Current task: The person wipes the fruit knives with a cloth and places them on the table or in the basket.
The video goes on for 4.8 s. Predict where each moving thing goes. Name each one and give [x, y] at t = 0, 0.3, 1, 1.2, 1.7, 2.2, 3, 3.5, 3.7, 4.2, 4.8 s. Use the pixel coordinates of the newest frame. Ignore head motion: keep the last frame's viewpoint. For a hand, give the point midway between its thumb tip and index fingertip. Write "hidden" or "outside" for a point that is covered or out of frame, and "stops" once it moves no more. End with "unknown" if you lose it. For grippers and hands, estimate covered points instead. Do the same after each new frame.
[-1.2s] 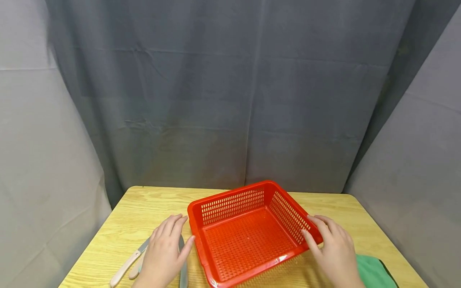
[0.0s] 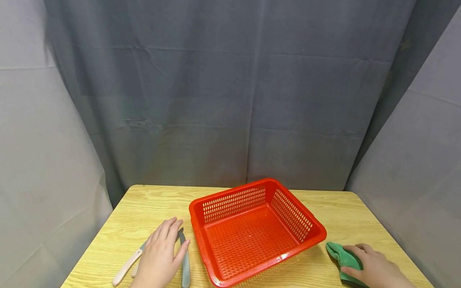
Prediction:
green cleaning cloth: [349, 262] [347, 261] [345, 259] [345, 258] [346, 255] [351, 245] [354, 234] [348, 233] stops
right hand: [344, 255] [342, 257] [341, 258] [342, 258] [345, 255] [351, 242] [355, 228] [349, 228] [350, 226] [351, 229] [353, 228]

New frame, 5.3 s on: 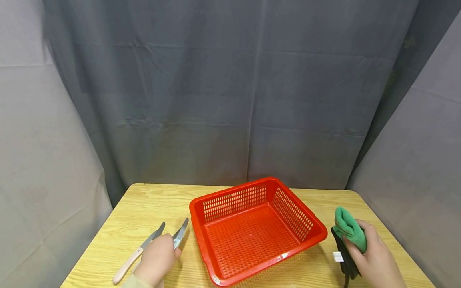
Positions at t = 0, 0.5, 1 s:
green cleaning cloth: [350, 234] [350, 231] [340, 222]
fruit knife with light blue handle: [177, 241] [171, 221] [181, 211]
left hand: [184, 247] [179, 222] [190, 211]
right hand: [353, 228] [352, 225] [343, 217]

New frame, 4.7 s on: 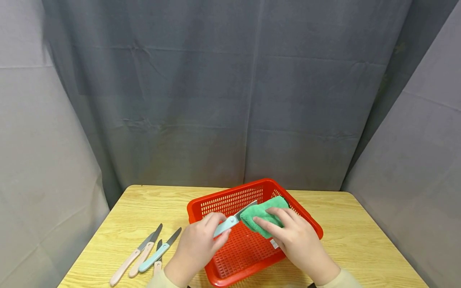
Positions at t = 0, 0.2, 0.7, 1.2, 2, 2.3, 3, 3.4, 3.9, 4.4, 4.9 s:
green cleaning cloth: [264, 214] [264, 214] [273, 209] [266, 215] [268, 214] [276, 210] [262, 219] [270, 214] [285, 207] [267, 218] [265, 219]
right hand: [267, 225] [268, 224] [275, 216] [266, 223] [270, 221] [277, 217] [265, 227] [271, 222] [285, 212] [268, 226] [264, 226]

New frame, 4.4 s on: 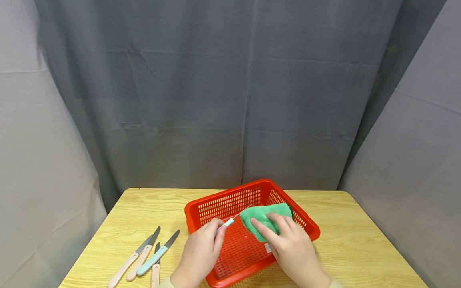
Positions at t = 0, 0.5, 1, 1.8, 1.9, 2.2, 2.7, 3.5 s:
green cleaning cloth: [264, 218] [263, 220] [272, 215] [265, 221] [261, 224] [263, 224] [274, 215] [279, 216]
left hand: [233, 226] [236, 228] [237, 232] [235, 234] [236, 234] [237, 235] [236, 235] [227, 226]
right hand: [265, 226] [261, 226] [269, 221] [263, 228] [258, 229] [260, 231] [270, 222] [276, 221]

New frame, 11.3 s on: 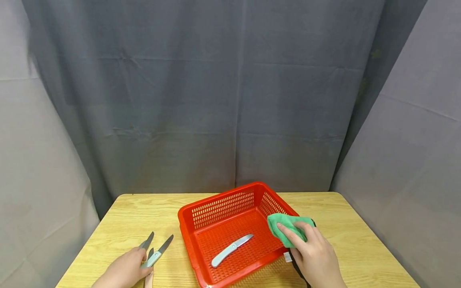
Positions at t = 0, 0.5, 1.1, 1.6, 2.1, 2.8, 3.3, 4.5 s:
green cleaning cloth: [290, 227] [289, 228] [290, 228] [288, 232] [282, 237] [265, 251] stops
fruit knife with light blue handle: [154, 258] [154, 257] [155, 248] [163, 237] [202, 244] [227, 259] [229, 264] [226, 259]
left hand: [160, 263] [160, 265] [159, 252] [168, 244] [204, 249] [227, 262] stops
right hand: [289, 233] [289, 234] [291, 234] [289, 235] [282, 243] [263, 263] [255, 261] [260, 257]

